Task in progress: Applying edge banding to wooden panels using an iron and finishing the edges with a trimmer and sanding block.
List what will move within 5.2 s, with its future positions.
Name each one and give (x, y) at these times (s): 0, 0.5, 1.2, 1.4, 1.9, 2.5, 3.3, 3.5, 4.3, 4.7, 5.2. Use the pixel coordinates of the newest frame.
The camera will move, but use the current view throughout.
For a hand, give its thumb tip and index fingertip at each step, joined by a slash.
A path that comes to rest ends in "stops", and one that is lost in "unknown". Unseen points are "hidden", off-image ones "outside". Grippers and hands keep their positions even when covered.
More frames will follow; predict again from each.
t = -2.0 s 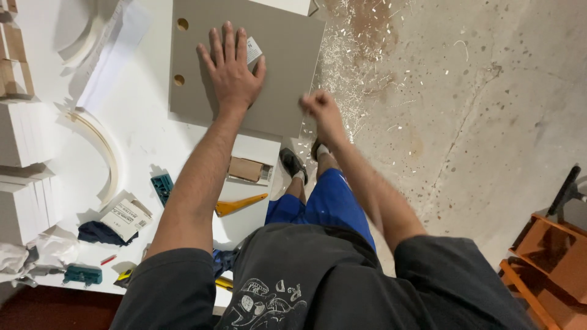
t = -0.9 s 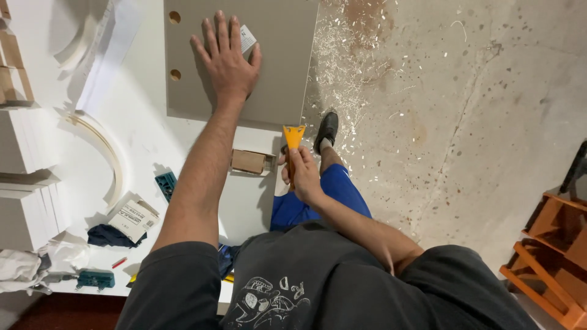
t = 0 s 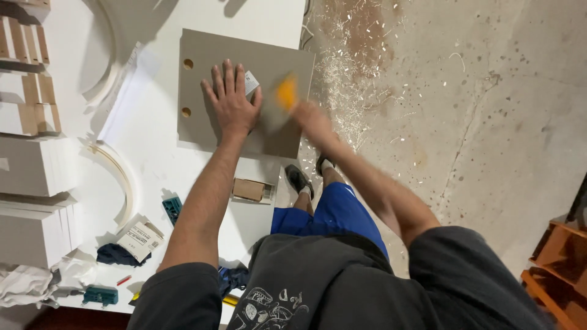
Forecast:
grey wooden panel with hinge holes: (245, 93) (245, 93) (245, 93) (242, 93) (243, 90) (239, 70) (253, 99) (251, 100) (245, 102) stops
orange plastic scraper: (290, 99) (239, 225) (250, 223) stops
teal edge trimmer: (172, 210) (172, 210) (172, 210) (172, 210) (172, 210) (172, 210) (172, 210) (172, 210) (175, 204) (228, 186) (316, 178)
left hand: (258, 88)/(239, 65) (255, 84)/(240, 63) (250, 85)/(239, 65) (249, 85)/(237, 65) (257, 154)/(246, 123) (224, 69)/(219, 63) (213, 103)/(184, 92) (218, 105)/(183, 93) (184, 206)/(162, 203) (221, 186)/(224, 177) (273, 104)/(259, 84)
right hand: (296, 114)/(293, 118) (247, 223)/(244, 219) (305, 88)/(302, 98) (286, 126)/(290, 125) (294, 110)/(295, 116) (306, 91)/(319, 60) (288, 101)/(304, 96) (288, 100)/(297, 97) (246, 227)/(250, 228) (253, 201)/(254, 182) (318, 169)/(323, 159)

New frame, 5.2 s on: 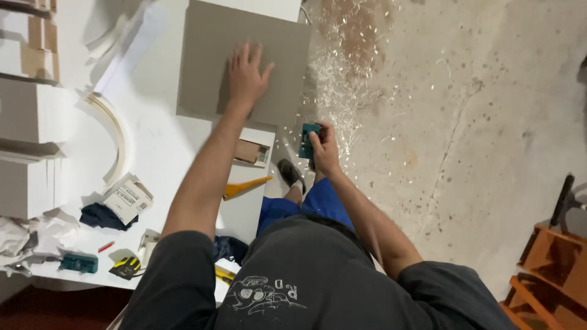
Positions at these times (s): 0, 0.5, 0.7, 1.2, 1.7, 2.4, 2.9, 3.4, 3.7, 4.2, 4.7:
teal edge trimmer: (310, 141) (296, 134) (297, 129) (301, 111) (317, 21) (326, 103) (243, 136) (166, 166) stops
sanding block: (249, 152) (249, 152) (249, 152) (249, 152) (249, 152) (249, 152) (249, 152) (238, 148) (292, 147) (306, 119) (310, 65)
left hand: (272, 66)/(259, 47) (273, 57)/(257, 32) (274, 58)/(258, 33) (276, 64)/(260, 38) (275, 67)/(263, 40) (273, 64)/(260, 39) (258, 70)/(249, 53) (253, 72)/(246, 55) (266, 58)/(258, 35) (266, 56)/(255, 32) (276, 60)/(264, 31)
right hand: (312, 133)/(317, 124) (299, 126)/(304, 116) (298, 122)/(304, 114) (302, 105)/(309, 96) (315, 15)/(322, 9) (330, 110)/(330, 101) (200, 170)/(194, 167) (241, 158)/(242, 147) (302, 141)/(293, 120) (300, 132)/(306, 116) (308, 76)/(311, 63)

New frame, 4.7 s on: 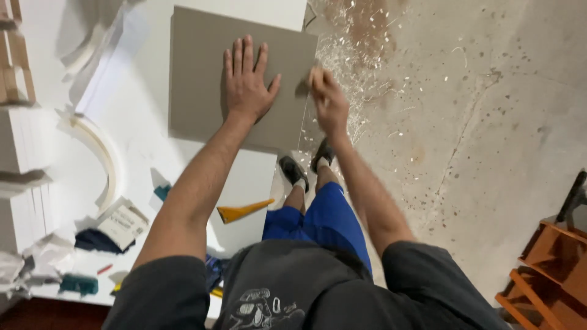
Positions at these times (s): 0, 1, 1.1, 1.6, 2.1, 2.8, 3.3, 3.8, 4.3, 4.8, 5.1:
sanding block: (316, 80) (316, 63) (311, 105) (315, 32) (299, 145) (299, 117) (292, 136) (295, 69) (302, 77) (287, 144) (286, 143)
right hand: (313, 92)/(317, 78) (315, 78)/(320, 62) (311, 106)/(314, 91) (316, 53)/(313, 49) (302, 150)/(297, 143) (301, 135)/(298, 125) (295, 140)/(292, 131) (298, 88)/(296, 81) (306, 77)/(307, 63) (294, 147)/(288, 139) (291, 149)/(287, 140)

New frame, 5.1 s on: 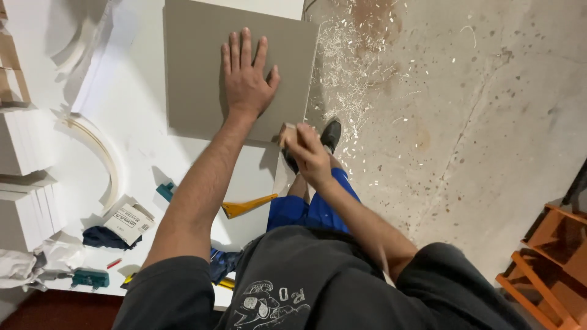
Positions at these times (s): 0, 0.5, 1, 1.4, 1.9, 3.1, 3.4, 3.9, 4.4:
grey wooden panel with hinge holes: (240, 73) (240, 73) (240, 73) (240, 73) (240, 73) (240, 73) (244, 73) (251, 70) (199, 52)
sanding block: (288, 136) (284, 136) (241, 182) stops
left hand: (274, 66)/(263, 36) (275, 68)/(265, 39) (275, 67)/(265, 38) (275, 68)/(266, 40) (272, 66)/(262, 37) (314, 99)/(300, 97) (281, 140)/(291, 148) (283, 124)/(281, 127) (224, 101)/(205, 115)
right hand: (293, 142)/(289, 133) (287, 141)/(290, 132) (263, 183)/(251, 175) (350, 33)/(314, 20) (304, 193)/(300, 185) (333, 62)/(322, 77) (282, 19)/(283, 10) (243, 14)/outside outside

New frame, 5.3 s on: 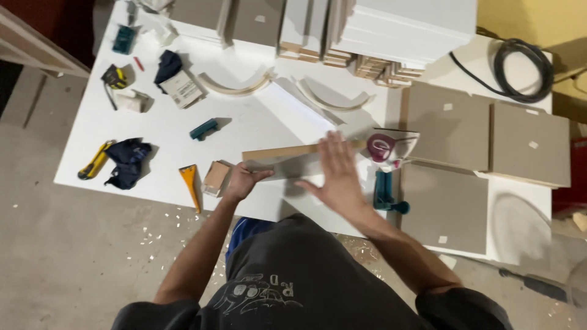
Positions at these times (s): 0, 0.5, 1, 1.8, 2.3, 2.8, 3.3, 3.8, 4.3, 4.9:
white edge banding strip: hidden hidden hidden (305, 126) (293, 145) (302, 160) (304, 164) (305, 165) (297, 167) (289, 166)
left hand: (274, 177)/(270, 167) (264, 182)/(265, 164) (235, 91)/(234, 92) (270, 123)/(273, 121) (240, 156)/(241, 154) (252, 166)/(248, 166) (250, 168)/(246, 165) (247, 168)/(247, 167) (250, 159)/(246, 159) (289, 95)/(287, 97)
right hand: (291, 184)/(314, 141) (287, 171)/(283, 162) (323, 127)/(327, 127) (330, 123)/(348, 94) (342, 126)/(345, 128) (353, 147)/(354, 144) (363, 154)/(361, 149) (365, 154)/(363, 151) (362, 156)/(363, 153) (354, 153)/(356, 150)

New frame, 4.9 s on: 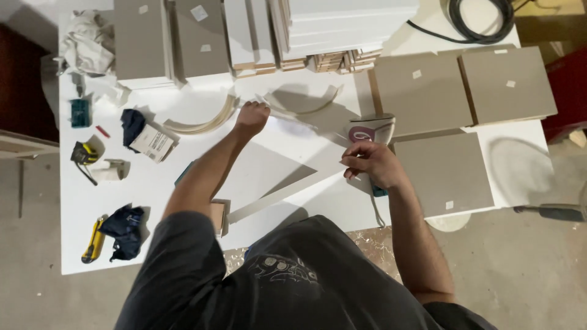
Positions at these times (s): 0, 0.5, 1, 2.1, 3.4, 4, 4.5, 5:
white edge banding strip: (286, 192) (301, 183) (318, 190) hidden hidden hidden hidden hidden
folded white paper sheet: (284, 122) (303, 161) (302, 185) (309, 180) (296, 183) (302, 179) (297, 182) (294, 180)
left hand: (265, 112)/(264, 115) (272, 177)/(273, 172) (307, 207)/(295, 200) (290, 194)/(289, 195) (323, 178)/(325, 173) (323, 177)/(321, 177) stops
right hand: (345, 160)/(346, 156) (350, 157)/(352, 155) (349, 153)/(348, 153) (342, 173)/(336, 167) (343, 172)/(343, 169) (349, 154)/(348, 145) (389, 160)/(391, 157) (362, 156)/(367, 147)

